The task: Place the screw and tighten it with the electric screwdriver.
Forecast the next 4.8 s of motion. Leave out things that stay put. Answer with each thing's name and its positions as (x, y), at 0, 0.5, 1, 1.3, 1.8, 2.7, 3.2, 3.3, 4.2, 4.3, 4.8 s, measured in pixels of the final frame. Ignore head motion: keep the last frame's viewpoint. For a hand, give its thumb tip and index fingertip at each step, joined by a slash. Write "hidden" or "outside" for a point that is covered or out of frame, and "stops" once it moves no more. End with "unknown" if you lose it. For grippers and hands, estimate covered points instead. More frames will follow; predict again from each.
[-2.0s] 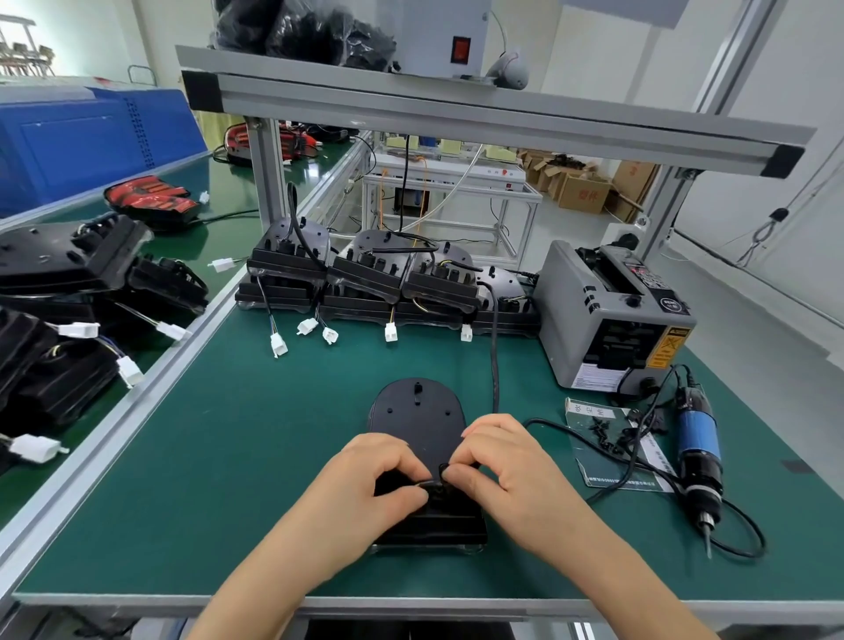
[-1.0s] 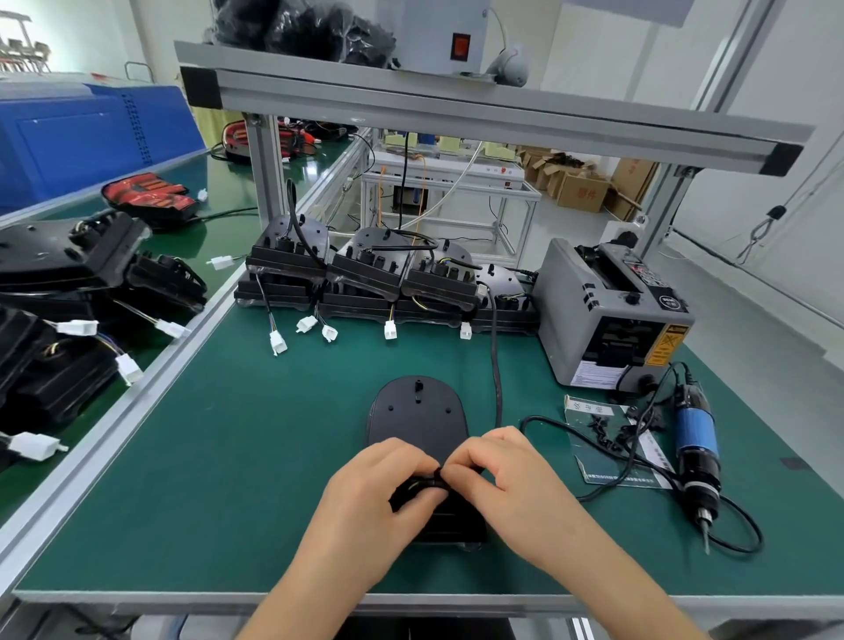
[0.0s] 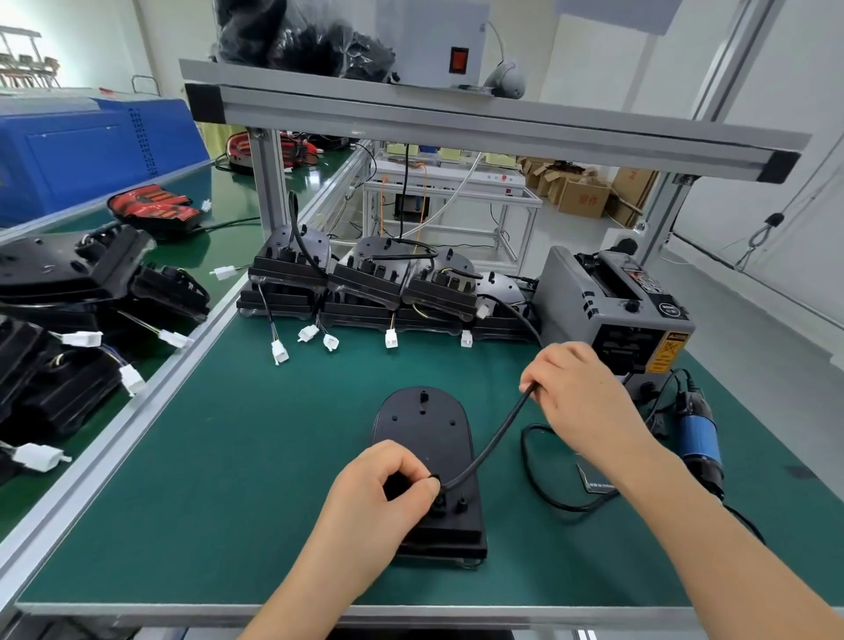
small black screw: hidden hidden hidden hidden hidden hidden (582, 406) (523, 442) (438, 500) stops
left hand: (433, 480)/(430, 485) (435, 483)/(431, 492) (433, 484)/(428, 506) (432, 491)/(430, 516) (435, 492)/(423, 517) (437, 489)/(428, 516) (435, 488)/(420, 516) (432, 490)/(417, 517) (429, 493)/(434, 529) (429, 494)/(438, 524) (428, 492)/(434, 518)
right hand: (539, 389)/(529, 392) (549, 453)/(534, 449) (441, 515)/(442, 502) (439, 509)/(444, 502) (599, 398)/(589, 409) (599, 420)/(587, 421) (584, 401)/(598, 428) (518, 444)/(527, 458) (427, 495)/(449, 506) (425, 492)/(448, 502) (427, 495)/(440, 498)

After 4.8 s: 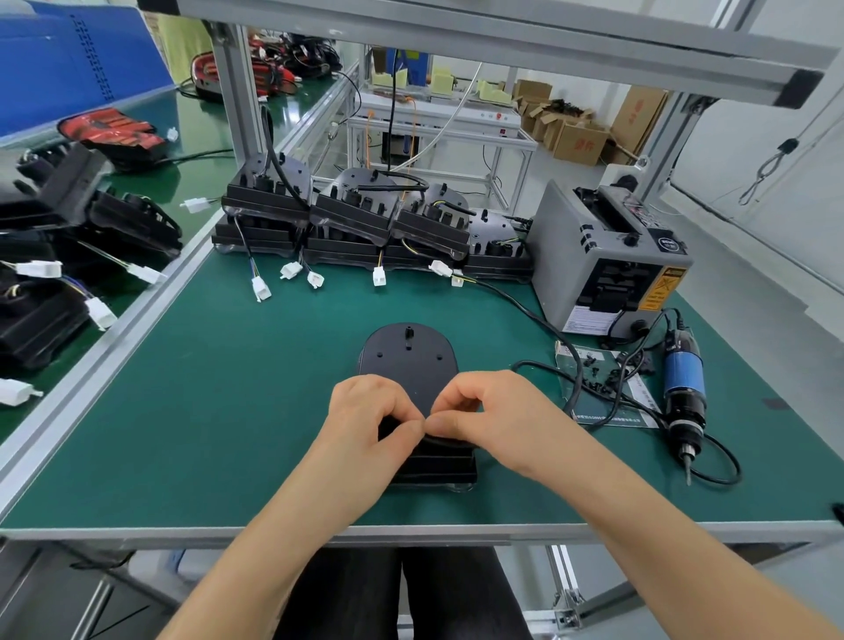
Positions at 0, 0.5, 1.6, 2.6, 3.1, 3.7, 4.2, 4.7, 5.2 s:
blue and black electric screwdriver: (684, 381) (684, 381) (684, 381) (684, 381) (684, 381) (683, 388) (691, 380) (750, 301) (572, 267)
left hand: (418, 421)/(423, 443) (426, 430)/(429, 439) (422, 432)/(420, 436) (405, 454)/(411, 455) (409, 444)/(411, 454) (409, 442)/(407, 458) (410, 442)/(410, 459) (407, 450)/(407, 462) (408, 451)/(407, 463)
right hand: (417, 423)/(430, 425) (421, 429)/(435, 432) (424, 424)/(443, 432) (418, 423)/(439, 420) (412, 398)/(436, 422) (662, 350)/(675, 356) (666, 383)/(682, 380) (728, 255)/(720, 270) (559, 214)/(561, 226)

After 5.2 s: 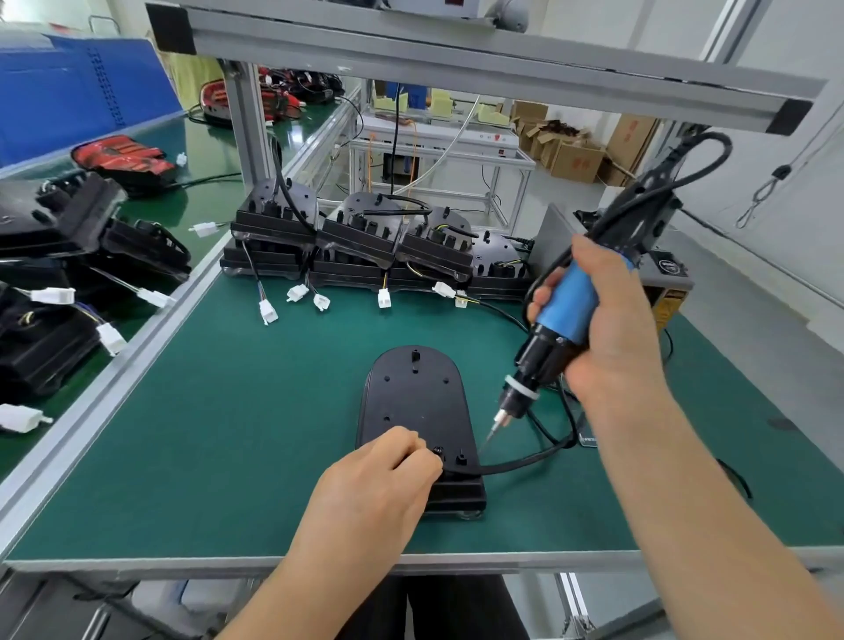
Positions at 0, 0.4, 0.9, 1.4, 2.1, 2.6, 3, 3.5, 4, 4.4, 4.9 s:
blue and black electric screwdriver: (578, 297) (519, 288) (498, 294) (484, 294) (460, 301) (463, 300) (482, 300) (668, 281) (740, 383) (701, 400) (693, 395)
left hand: (416, 477)/(416, 490) (414, 483)/(422, 487) (416, 481)/(422, 485) (415, 473)/(419, 487) (412, 477)/(421, 484) (413, 476)/(419, 485) (408, 481)/(418, 487) (407, 483)/(413, 491) (423, 485)/(429, 484) (430, 473)/(434, 479) (433, 478)/(438, 476)
right hand: (563, 244)/(565, 253) (523, 229)/(522, 228) (504, 230)/(507, 232) (485, 230)/(483, 226) (460, 238)/(455, 226) (432, 250)/(434, 239) (427, 253)/(432, 245) (611, 211)/(618, 224) (706, 332)/(712, 363) (652, 359)/(696, 377) (668, 357)/(695, 366)

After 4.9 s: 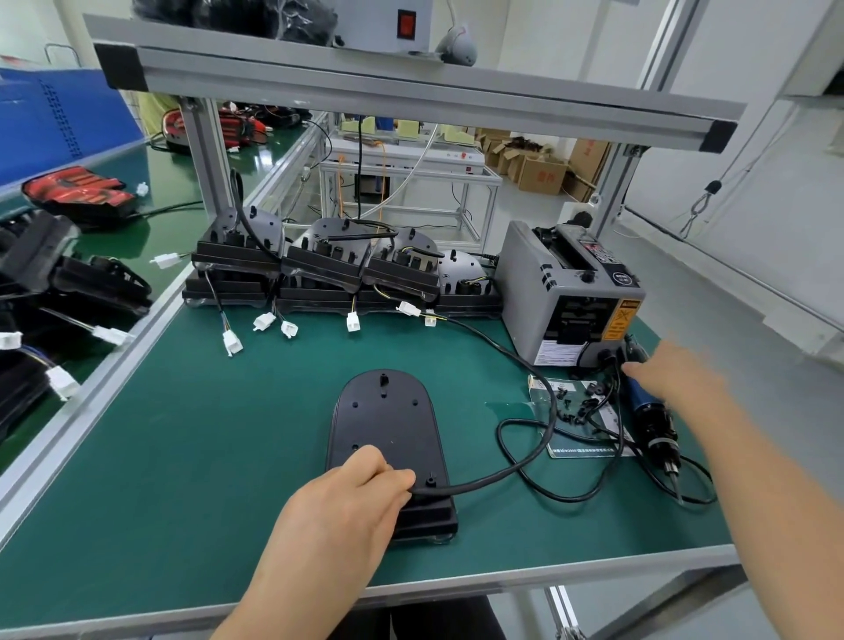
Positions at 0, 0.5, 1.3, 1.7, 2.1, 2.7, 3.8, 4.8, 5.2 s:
small piece of black tape: hidden hidden (583, 319) (572, 331) (400, 406) (364, 425) (354, 444) (356, 436) (359, 444)
left hand: (402, 505)/(408, 503) (403, 490)/(406, 501) (401, 493)/(406, 502) (405, 494)/(407, 503) (381, 450)/(390, 454) (352, 428)/(353, 443) (339, 442)/(346, 454) (301, 453)/(349, 413) (285, 490)/(342, 449)
right hand: (629, 364)/(655, 371) (586, 321)/(591, 329) (587, 322)/(607, 325) (574, 331)/(584, 335) (401, 398)/(410, 401) (362, 415)/(370, 421) (358, 433)/(366, 436) stops

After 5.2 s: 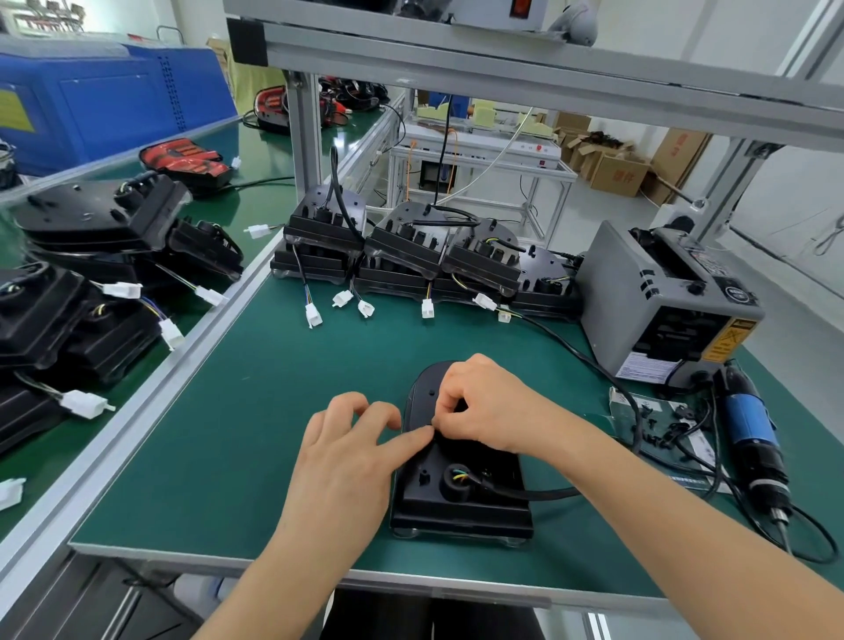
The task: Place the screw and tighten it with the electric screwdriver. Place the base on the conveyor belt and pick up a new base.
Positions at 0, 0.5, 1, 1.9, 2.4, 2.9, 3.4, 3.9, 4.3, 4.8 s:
black plastic base with cable: (459, 454) (458, 453) (459, 452) (461, 452) (461, 452) (461, 450) (469, 450) (472, 430) (400, 369) outside
left hand: (363, 466)/(420, 435) (361, 480)/(420, 445) (366, 461)/(427, 424) (364, 480)/(437, 428) (410, 361)/(397, 297) (386, 341)/(382, 344) (407, 421)/(403, 439) (432, 468)/(412, 450) (383, 375)/(344, 340) outside
right hand: (434, 417)/(445, 428) (429, 420)/(439, 423) (479, 398)/(470, 401) (603, 414)/(643, 406) (636, 325)/(631, 293) (577, 300)/(563, 278) (516, 431)/(534, 388) (499, 429)/(490, 390) (419, 332)/(393, 303) (114, 242)/(88, 197)

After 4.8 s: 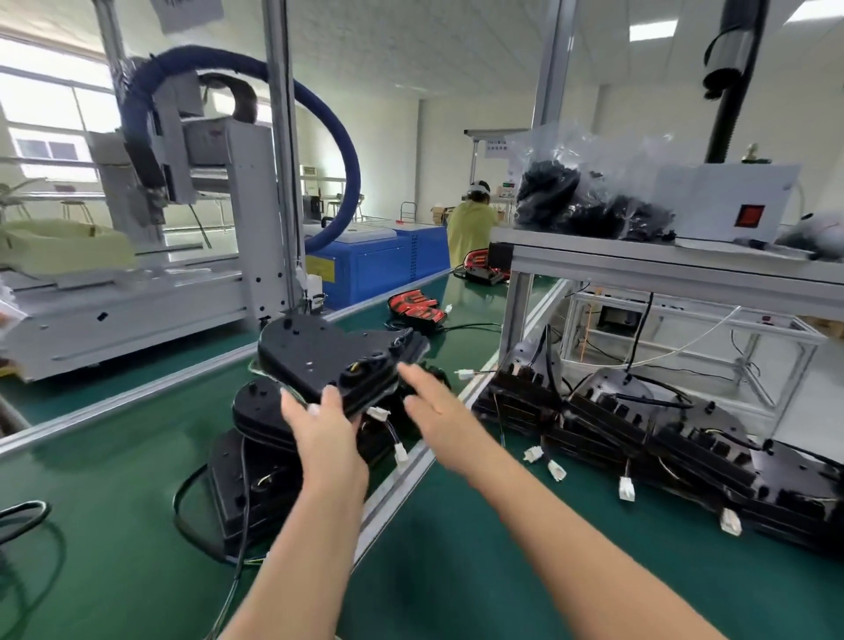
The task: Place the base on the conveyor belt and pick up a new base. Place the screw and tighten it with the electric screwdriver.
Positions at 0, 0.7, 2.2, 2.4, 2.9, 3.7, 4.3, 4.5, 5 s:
black plastic base with cable: (340, 359) (282, 388) (374, 418) stops
black plastic base with cable: (699, 455) (699, 455) (699, 455) (707, 445) (690, 450) (681, 564) outside outside outside
left hand: (333, 388)/(288, 380) (289, 409)/(257, 426) (287, 410)/(255, 381) (439, 403)/(431, 367) (663, 482)/(665, 469) (654, 559)/(618, 534) (653, 615)/(637, 557) (644, 616)/(649, 572) (595, 490)/(581, 476)
right hand: (405, 395)/(395, 361) (321, 432)/(309, 399) (546, 441)/(531, 407) (665, 445)/(658, 419) (703, 459)/(708, 427) (714, 596)/(703, 583) outside/(698, 637) outside/(719, 632) outside

